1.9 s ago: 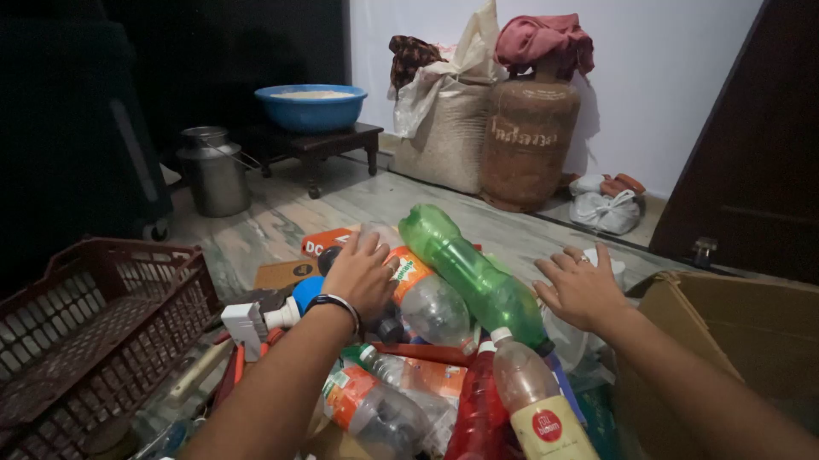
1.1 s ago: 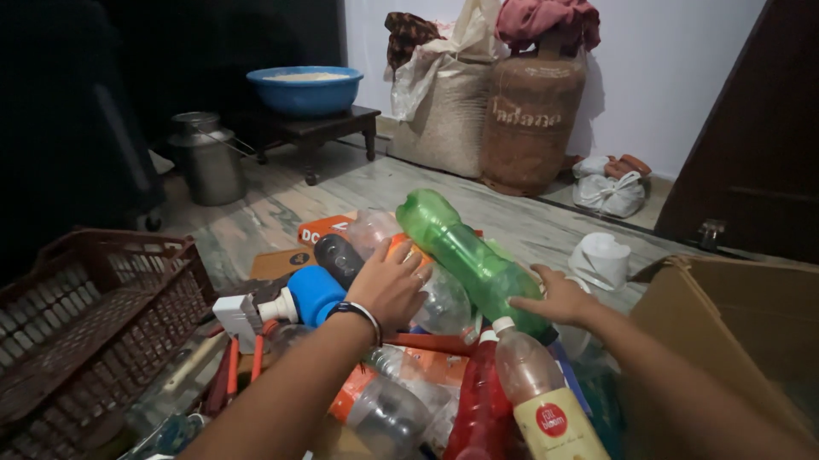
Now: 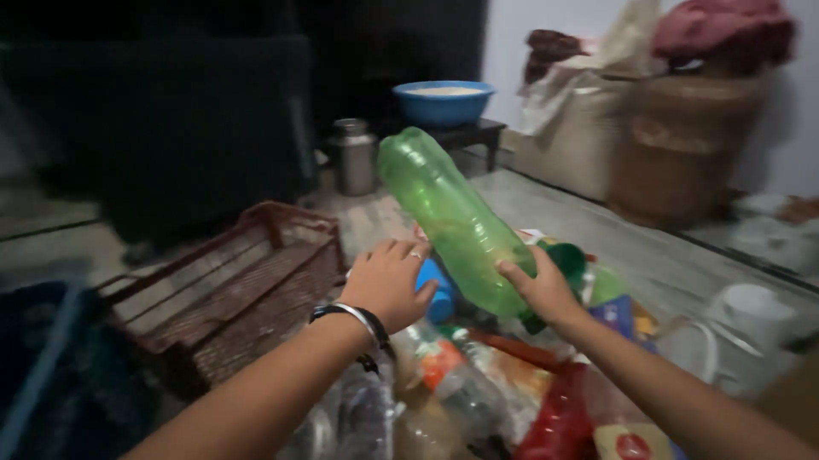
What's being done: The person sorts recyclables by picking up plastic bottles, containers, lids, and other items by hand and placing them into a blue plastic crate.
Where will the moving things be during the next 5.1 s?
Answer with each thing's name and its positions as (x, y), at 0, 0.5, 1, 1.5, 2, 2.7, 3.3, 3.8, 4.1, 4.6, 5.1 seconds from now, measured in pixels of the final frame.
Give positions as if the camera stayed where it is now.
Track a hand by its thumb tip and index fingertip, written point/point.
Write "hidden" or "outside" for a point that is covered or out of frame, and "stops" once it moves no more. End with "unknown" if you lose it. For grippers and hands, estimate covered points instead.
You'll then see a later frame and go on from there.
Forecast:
green plastic bottle: (458, 225) (45, 283) outside outside outside outside outside stops
left hand: (431, 287)/(425, 249) (68, 273)/(43, 278) outside outside outside outside outside (285, 361)/(286, 320) (345, 349)/(340, 309) (372, 354)/(367, 313) (348, 355)/(349, 321)
right hand: (501, 263)/(512, 249) (178, 305)/(196, 300) outside outside outside outside outside (379, 338)/(387, 314) (472, 339)/(499, 292) (494, 342)/(533, 294) (487, 314)/(538, 288)

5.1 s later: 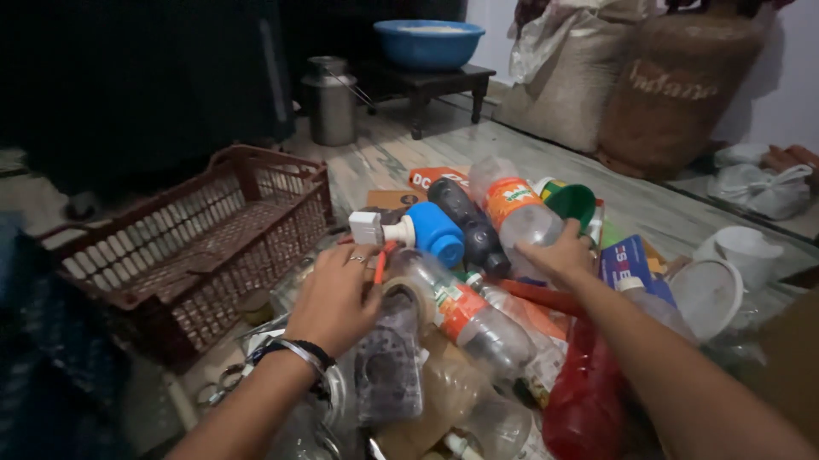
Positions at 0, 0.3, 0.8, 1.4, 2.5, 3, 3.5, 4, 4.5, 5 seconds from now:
large clear bottle with orange label: (518, 213) (447, 191) (7, 238) outside outside outside hidden hidden hidden hidden
small clear bottle with orange label: (463, 313) (463, 313) (463, 313) (463, 313) (463, 313) (463, 313) (459, 316) (454, 320) (441, 312) (399, 261)
left hand: (377, 288)/(376, 249) (308, 282)/(316, 261) outside outside outside outside (50, 306)/(72, 271) (393, 319)/(390, 286) (389, 313)/(393, 293) (339, 305)/(352, 267)
right hand: (518, 248)/(573, 219) (459, 240)/(507, 213) (101, 354)/(168, 227) outside outside outside (103, 360)/(80, 311) (461, 364)/(474, 296) (453, 368)/(467, 297) (437, 340)/(438, 253)

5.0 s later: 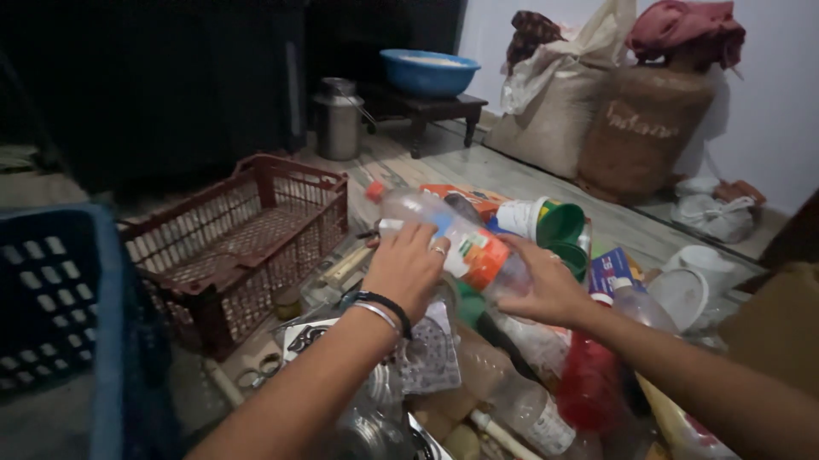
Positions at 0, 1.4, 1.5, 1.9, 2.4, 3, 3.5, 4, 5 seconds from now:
small clear bottle with orange label: (461, 245) (104, 443) (121, 456) outside outside outside stops
clear bottle with yellow label: (665, 364) (665, 364) (665, 364) (665, 364) (665, 364) (665, 364) (665, 364) (682, 382) (469, 361)
left hand: (430, 272)/(441, 242) (66, 457)/(49, 431) outside/(73, 454) outside outside (33, 420)/(24, 395) (339, 267)/(342, 226) (591, 322)/(604, 299) (385, 291)/(435, 258)
right hand: (501, 304)/(501, 236) outside outside outside outside outside (374, 297)/(361, 227) (603, 325)/(608, 264) (390, 306)/(385, 263)

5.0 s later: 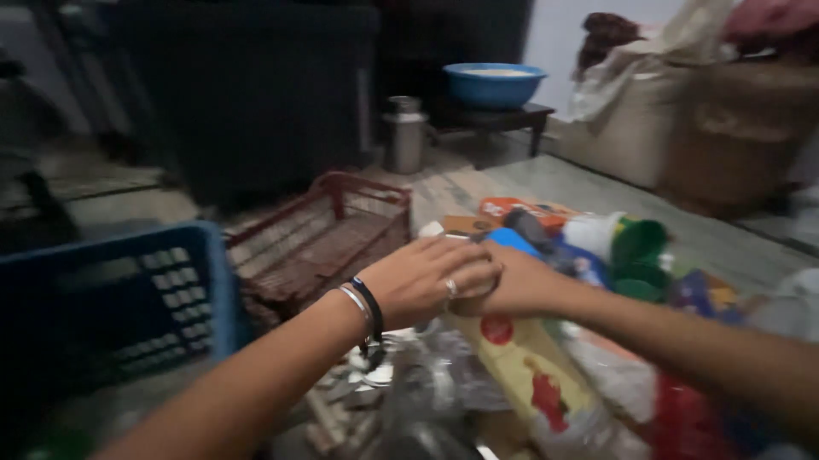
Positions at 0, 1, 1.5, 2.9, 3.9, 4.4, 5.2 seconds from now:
clear bottle with yellow label: (531, 368) outside (84, 338) (135, 376) stops
red bottle with white cap: (688, 415) (688, 415) (688, 415) (688, 415) (688, 415) (685, 414) (646, 383)
left hand: (452, 301)/(500, 273) (35, 354)/(18, 269) (108, 368)/(109, 311) (111, 327)/(119, 300) (438, 297)/(435, 261) (514, 312)/(520, 284) (501, 323)/(499, 305)
right hand: (457, 314)/(452, 275) (60, 332)/(41, 273) (87, 326)/(101, 291) (87, 300)/(90, 291) (468, 282)/(460, 273) (644, 355)/(647, 327) (611, 340)/(652, 312)

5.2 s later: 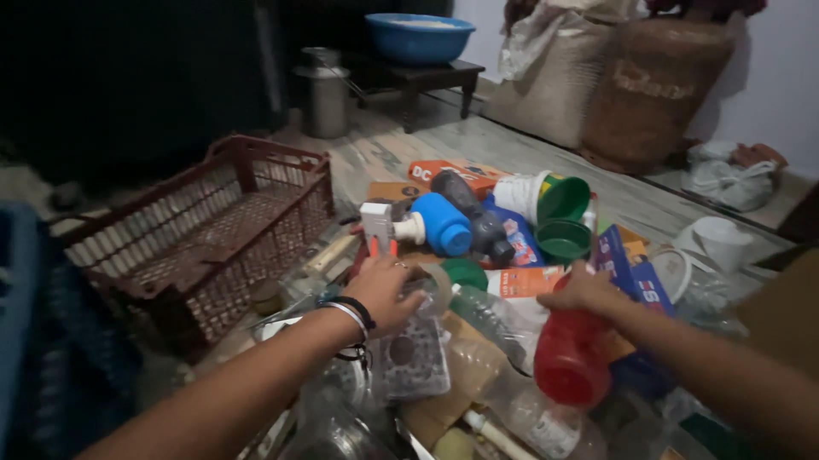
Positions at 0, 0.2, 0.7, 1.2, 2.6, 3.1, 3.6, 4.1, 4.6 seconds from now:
red bottle with white cap: (573, 339) (521, 290) (169, 305) outside outside outside stops
clear bottle with white fruit label: (505, 326) hidden hidden hidden hidden hidden hidden (499, 329) (518, 307)
left hand: (422, 298)/(421, 276) (395, 280)/(387, 270) (170, 188)/(186, 207) outside outside outside (369, 286)/(358, 252) (421, 290)/(420, 259) (402, 282)/(400, 258)
right hand: (539, 298)/(577, 264) (495, 254)/(535, 210) (200, 228)/(236, 165) outside outside (60, 328)/(44, 290) (422, 256)/(418, 229) (507, 353)/(505, 300) (504, 309)/(515, 270)

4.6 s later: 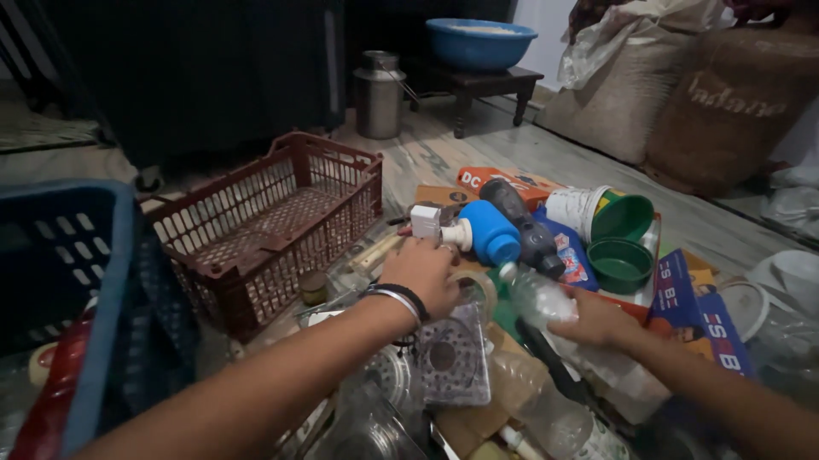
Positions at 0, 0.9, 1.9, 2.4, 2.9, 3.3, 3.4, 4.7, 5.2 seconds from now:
clear bottle with white fruit label: (569, 326) (121, 222) outside (18, 401) (6, 414) (15, 419) stops
clear bottle with white label: (563, 419) hidden hidden hidden hidden hidden hidden (580, 443) (590, 409)
left hand: (452, 287)/(451, 262) (98, 158)/(135, 183) outside (23, 334)/(28, 364) outside/(16, 377) outside outside (498, 349)/(490, 318) (484, 354)/(485, 321)
right hand: (552, 327)/(567, 287) (144, 148)/(179, 178) outside outside outside outside outside (536, 406)/(516, 360) (563, 366)/(554, 313)

